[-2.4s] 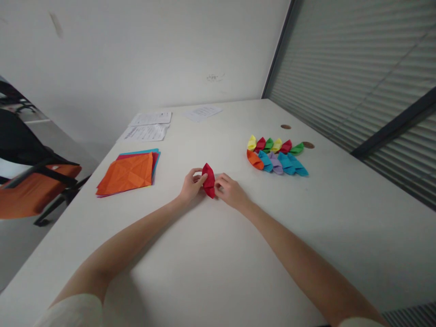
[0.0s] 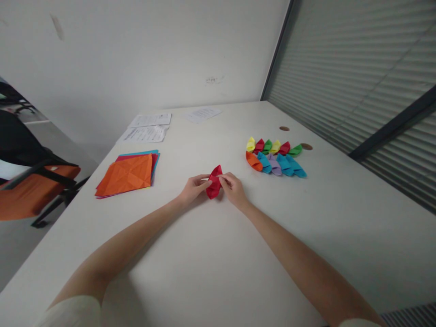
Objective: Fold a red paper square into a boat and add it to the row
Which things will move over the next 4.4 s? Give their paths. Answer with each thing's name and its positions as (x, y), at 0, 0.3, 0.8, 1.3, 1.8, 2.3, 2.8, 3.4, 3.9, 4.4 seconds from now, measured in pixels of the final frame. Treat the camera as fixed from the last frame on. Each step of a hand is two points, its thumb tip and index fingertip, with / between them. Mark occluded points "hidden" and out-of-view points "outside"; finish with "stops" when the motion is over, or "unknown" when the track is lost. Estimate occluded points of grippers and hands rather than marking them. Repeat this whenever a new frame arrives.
left hand: (212, 181)/(213, 177) (214, 182)/(214, 180) (211, 178)/(210, 176) (208, 184)/(207, 183) (202, 188)/(207, 187) (204, 190)/(207, 188) (201, 188)/(207, 189) (205, 187)/(206, 189) (206, 185)/(205, 188) (211, 188)/(206, 185)
right hand: (219, 177)/(215, 180) (217, 180)/(213, 183) (218, 179)/(214, 182) (220, 179)/(217, 175) (220, 185)/(219, 189) (220, 190)/(218, 186) (219, 189)/(218, 185) (219, 188)/(217, 186) (219, 188)/(217, 185) (222, 178)/(220, 180)

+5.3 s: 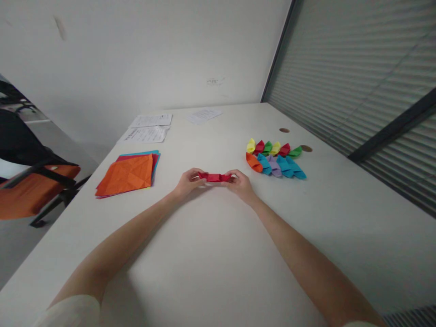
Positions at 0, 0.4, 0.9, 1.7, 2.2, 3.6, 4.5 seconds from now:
left hand: (207, 181)/(203, 174) (201, 169)/(210, 175) (208, 180)/(210, 175) (214, 187)/(210, 175) (214, 187)/(211, 175) (215, 192)/(203, 166) (216, 189)/(210, 177)
right hand: (221, 183)/(226, 177) (213, 186)/(216, 183) (212, 189)/(212, 189) (214, 189)/(212, 188) (214, 189)/(212, 188) (215, 186)/(215, 184) (217, 185)/(216, 183)

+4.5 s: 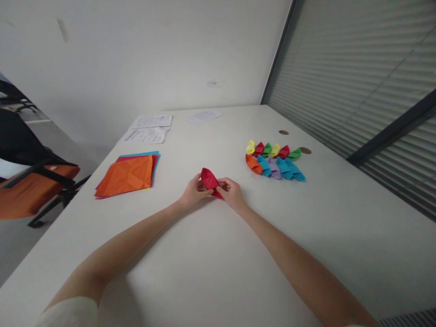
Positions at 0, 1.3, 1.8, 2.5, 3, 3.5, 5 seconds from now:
red paper boat: (211, 183) (209, 183) (205, 177) (211, 173) (211, 173) (290, 149) (303, 166)
left hand: (215, 191)/(210, 179) (206, 176)/(204, 176) (199, 175)/(195, 177) (193, 169)/(199, 174) (194, 169)/(201, 180) (198, 171)/(202, 182) (201, 173)/(204, 183)
right hand: (216, 187)/(215, 185) (215, 186)/(215, 179) (217, 186)/(215, 186) (221, 183)/(218, 184) (223, 184)/(219, 183) (297, 160)/(295, 160) (308, 179)/(305, 177)

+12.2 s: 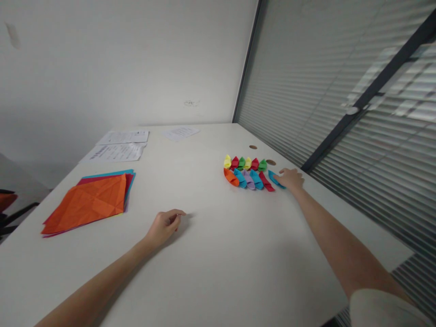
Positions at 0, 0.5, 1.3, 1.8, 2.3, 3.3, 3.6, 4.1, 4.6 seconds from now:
right hand: (273, 175)/(279, 174) (263, 185)/(269, 180) (267, 179)/(267, 178) unknown

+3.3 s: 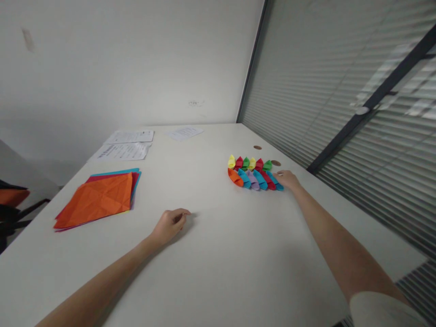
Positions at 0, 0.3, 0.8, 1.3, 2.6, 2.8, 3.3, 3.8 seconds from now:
orange paper square: (98, 199) (98, 199) (98, 199) (98, 199) (98, 199) (96, 199) (94, 198) (138, 161)
left hand: (186, 216)/(190, 217) (186, 216)/(190, 217) (185, 217)/(190, 218) (186, 217)/(191, 218) (136, 194)/(121, 191) (134, 195)/(123, 194) (123, 194)/(118, 196) (141, 177)/(138, 181)
right hand: (272, 174)/(276, 174) (249, 175)/(248, 173) (234, 179)/(233, 180) (238, 179)/(237, 180) (208, 196)/(205, 194) (208, 195)/(206, 194) (209, 195)/(206, 194) (209, 194)/(205, 187)

